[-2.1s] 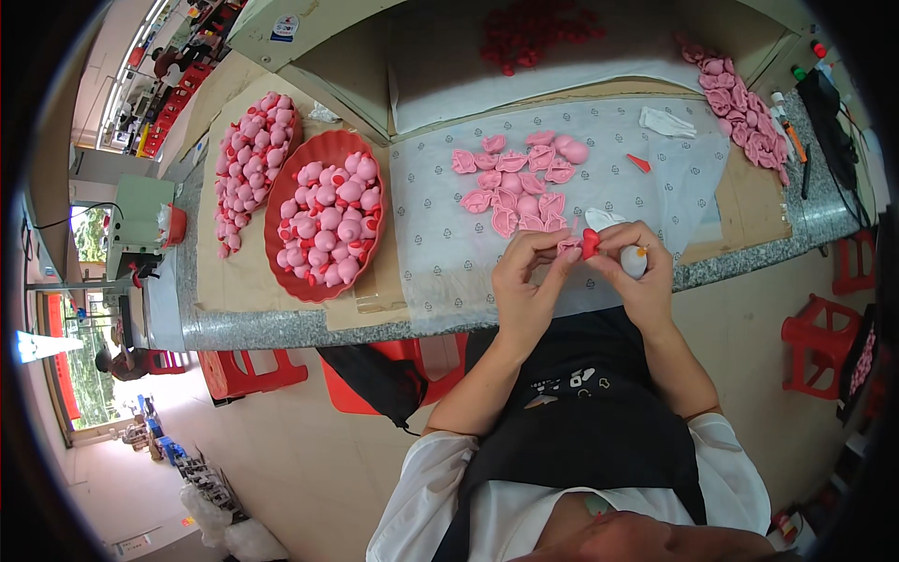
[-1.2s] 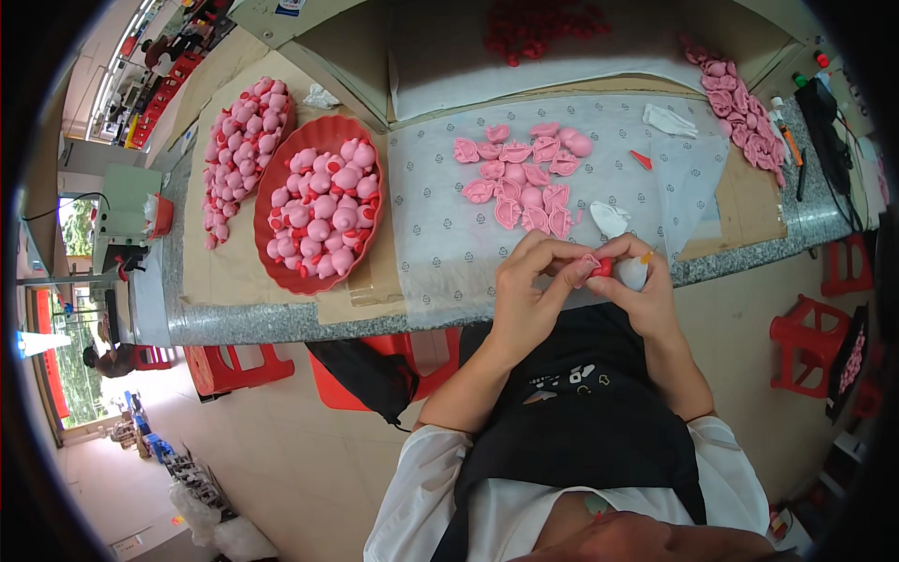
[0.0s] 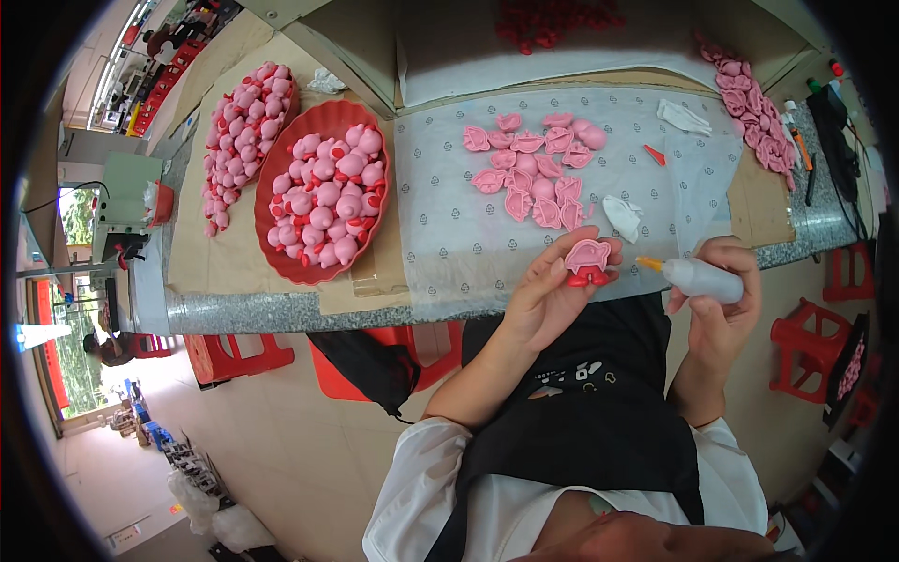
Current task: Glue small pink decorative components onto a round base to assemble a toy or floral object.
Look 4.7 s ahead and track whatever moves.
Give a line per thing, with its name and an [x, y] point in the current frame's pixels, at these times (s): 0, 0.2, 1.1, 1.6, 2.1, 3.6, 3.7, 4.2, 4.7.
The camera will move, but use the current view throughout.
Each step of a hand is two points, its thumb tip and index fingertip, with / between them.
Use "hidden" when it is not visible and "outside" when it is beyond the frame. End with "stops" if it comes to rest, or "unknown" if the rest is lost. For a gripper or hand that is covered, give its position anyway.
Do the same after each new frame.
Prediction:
glue bottle with orange nozzle: [700, 278] [712, 309] [660, 341] [659, 343] [658, 345] [678, 329] [678, 329] [675, 330] [669, 331]
hollow pink toy body half: [587, 257] [600, 266] [605, 273] hidden hidden [599, 272] stops
red toy feet piece: [587, 277] [598, 289] [598, 295] hidden hidden [598, 294] [600, 293] stops
left hand: [559, 263]/[588, 224] [572, 276]/[604, 236] [579, 282]/[612, 246] unknown
right hand: [688, 293]/[695, 256] [687, 335]/[724, 289] [616, 365]/[672, 327] unknown

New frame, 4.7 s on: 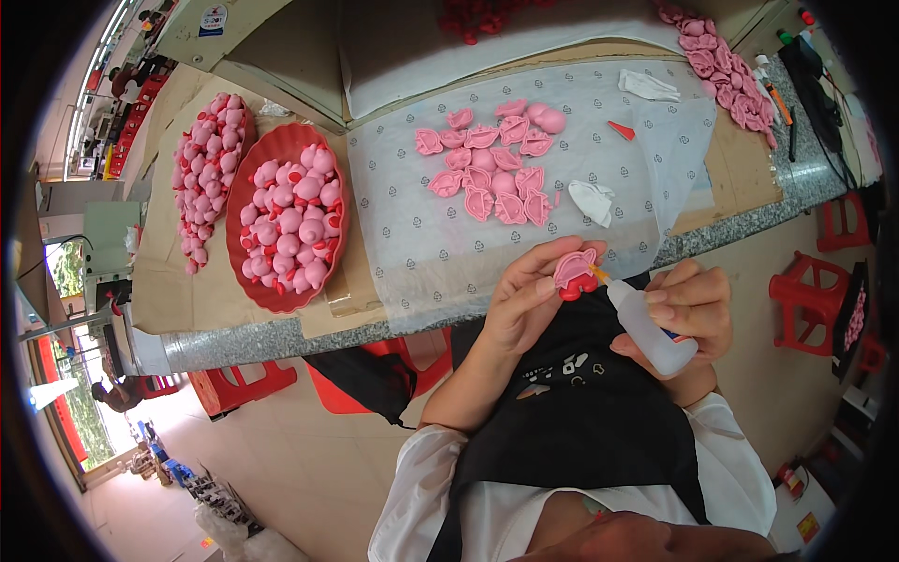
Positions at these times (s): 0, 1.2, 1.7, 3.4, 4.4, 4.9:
right hand: [599, 346]/[659, 315] [605, 337]/[660, 306] [604, 346]/[660, 310] [603, 363]/[657, 322] [596, 366]/[650, 323] [593, 358]/[649, 318]

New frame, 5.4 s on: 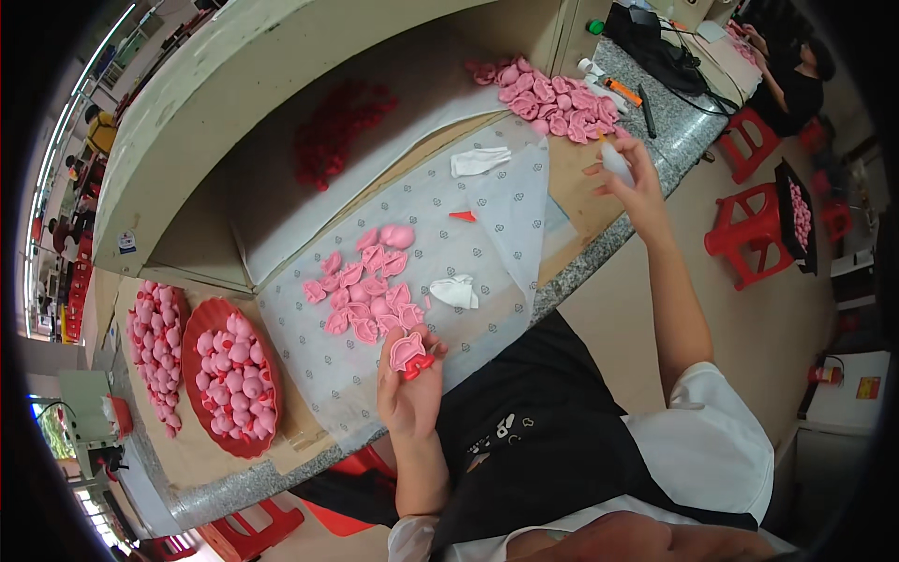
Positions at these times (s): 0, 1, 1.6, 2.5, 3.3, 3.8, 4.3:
glue bottle with orange nozzle: [617, 164] [615, 194] [515, 340] [508, 279] [620, 179] [630, 199] [609, 262]
hollow pink toy body half: [407, 351] [440, 337] [457, 340] [438, 341] [434, 333] [457, 331] [478, 326]
red toy feet piece: [417, 367] [447, 355] [463, 362] [444, 358] [441, 349] [461, 348] [482, 344]
pink domed toy half: hidden [590, 192] [469, 348] [477, 279] stops
pink domed toy half: hidden hidden hidden hidden [596, 192] [610, 199] [567, 262]
left hand: [386, 376]/[395, 327] [417, 357]/[434, 312] [444, 356]/[450, 307] [422, 359]/[425, 315] [415, 349]/[415, 306] [433, 351]/[440, 308] [457, 340]/[465, 300]
right hand: [602, 171]/[610, 157] [597, 199]/[600, 180] [482, 361]/[468, 330] [497, 290]/[491, 265] [601, 185]/[599, 183] [617, 205]/[611, 189] [568, 276]/[565, 244]

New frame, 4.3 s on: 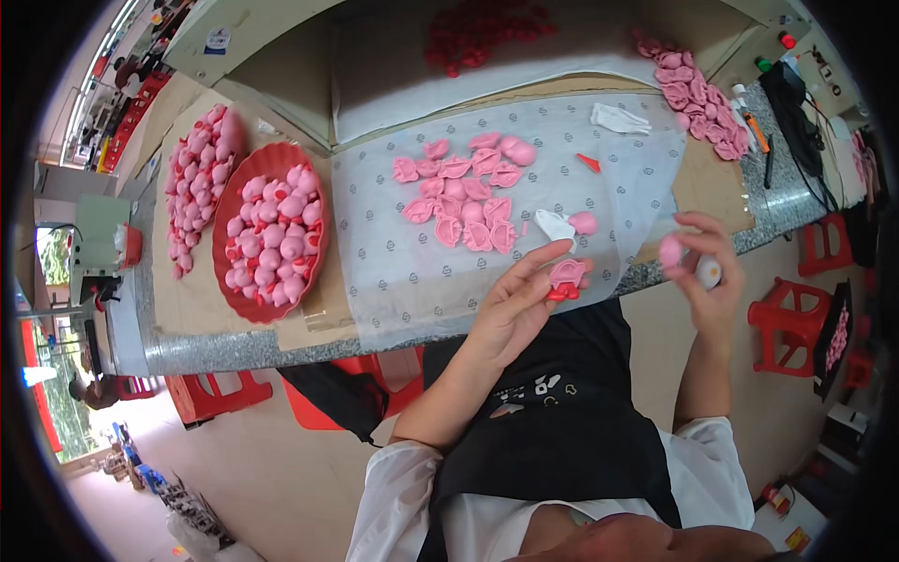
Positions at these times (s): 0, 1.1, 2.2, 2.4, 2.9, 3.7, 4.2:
glue bottle with orange nozzle: [708, 271] [609, 291] [593, 316] [586, 338] [567, 313] [582, 270] [578, 244]
hollow pink toy body half: [567, 273] [562, 291] [547, 303] [539, 320] [520, 301] [492, 280] [474, 271]
red toy feet piece: [563, 292] [558, 312] [527, 308] [520, 324] [514, 311] [504, 291] [482, 285]
pink domed toy half: [671, 251] [571, 292] [550, 308] [544, 322] [519, 307] [490, 273] [471, 266]
crumpled white tissue: [553, 225] [553, 225] [553, 225] [553, 225] [553, 225] [553, 225] [530, 245]
left hand: [543, 277]/[562, 242] [550, 300]/[557, 250] [546, 336]/[539, 291] [538, 338]/[537, 312] [499, 316]/[501, 298] [486, 289]/[492, 255] [450, 268]/[482, 255]
right hand: [666, 265]/[676, 234] [572, 317]/[567, 272] [550, 324]/[563, 288] [539, 340]/[553, 305] [516, 330]/[528, 295] [547, 268]/[550, 246] [539, 260]/[533, 227]

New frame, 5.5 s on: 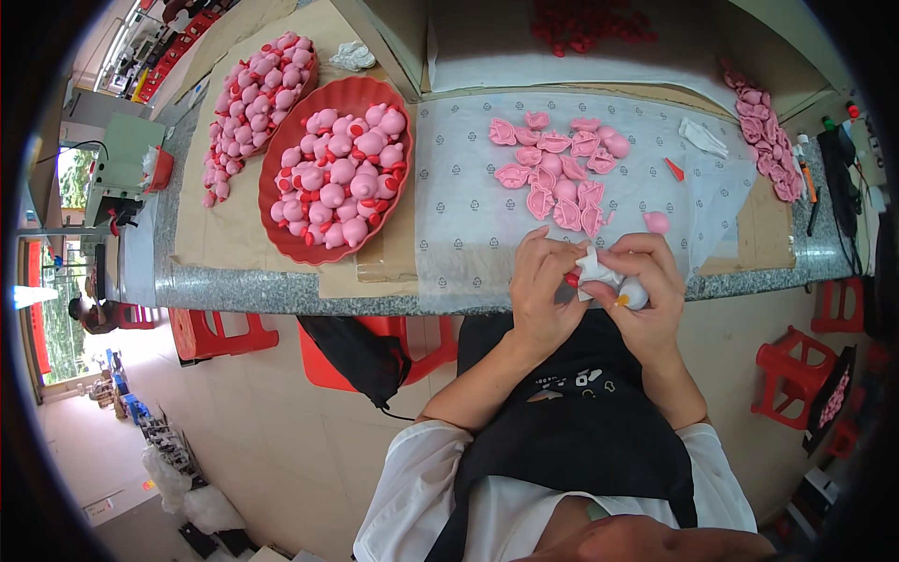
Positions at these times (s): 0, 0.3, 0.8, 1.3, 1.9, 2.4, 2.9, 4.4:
glue bottle with orange nozzle: [632, 294] [677, 263] [670, 261] [679, 285] [653, 283] [665, 288] [650, 270] [661, 295]
hollow pink toy body half: [583, 274] [590, 263] [584, 250] [611, 273] [607, 266] [603, 260] hidden [610, 280]
red toy feet piece: [570, 278] [582, 277] [566, 256] [596, 282] [595, 288] [589, 269] [587, 269] [589, 288]
pink domed toy half: hidden [595, 262] [587, 253] [617, 274] [611, 266] [607, 261] hidden [612, 284]
crumpled white tissue: [596, 273] [643, 247] [638, 231] [635, 214] [610, 293] [623, 275] [614, 276] [651, 185]
left hand: [594, 279]/[586, 254] [598, 274]/[590, 245] [599, 274]/[586, 239] [618, 301]/[610, 271] [618, 311]/[596, 244] [611, 287]/[582, 234] [611, 288]/[583, 243] [619, 308]/[592, 255]
right hand: [594, 286]/[609, 260] [633, 257]/[643, 248] [647, 260]/[660, 236] [637, 279]/[649, 261] [616, 302]/[619, 287] [627, 276]/[641, 269] [613, 280]/[621, 264] [620, 304]/[622, 269]

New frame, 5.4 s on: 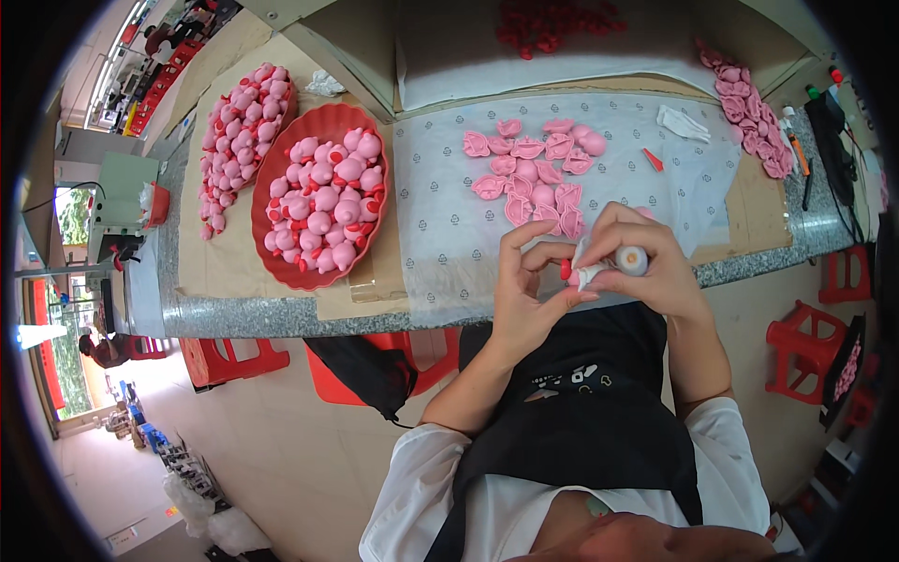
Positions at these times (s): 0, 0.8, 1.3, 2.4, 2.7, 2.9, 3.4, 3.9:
glue bottle with orange nozzle: [632, 260] [673, 246] [630, 287] [641, 274] [657, 275] [654, 279] [634, 298] [637, 292]
hollow pink toy body half: hidden [578, 262] [576, 273] [593, 279] [589, 266] [588, 267] [584, 279] [590, 276]
red toy feet piece: [566, 270] [556, 267] hidden [588, 297] [585, 294] [582, 291] [576, 285] [571, 279]
pink domed toy half: hidden [581, 266] [582, 275] [597, 279] [592, 270] [590, 271] [587, 283] [593, 280]
crumpled white tissue: [587, 266] [606, 185] stops
left hand: [589, 292]/[545, 220] [589, 285]/[573, 257] [588, 293]/[579, 279] [583, 267]/[593, 232] [601, 295]/[581, 249] [592, 294]/[581, 257] [577, 295]/[577, 274] [593, 293]/[587, 266]
right hand: [598, 280]/[599, 258] [631, 247]/[640, 220] [583, 292]/[588, 261] [601, 299]/[594, 267] [608, 288]/[615, 264] [605, 282]/[613, 269] [588, 302]/[597, 271] [588, 298]/[600, 268]

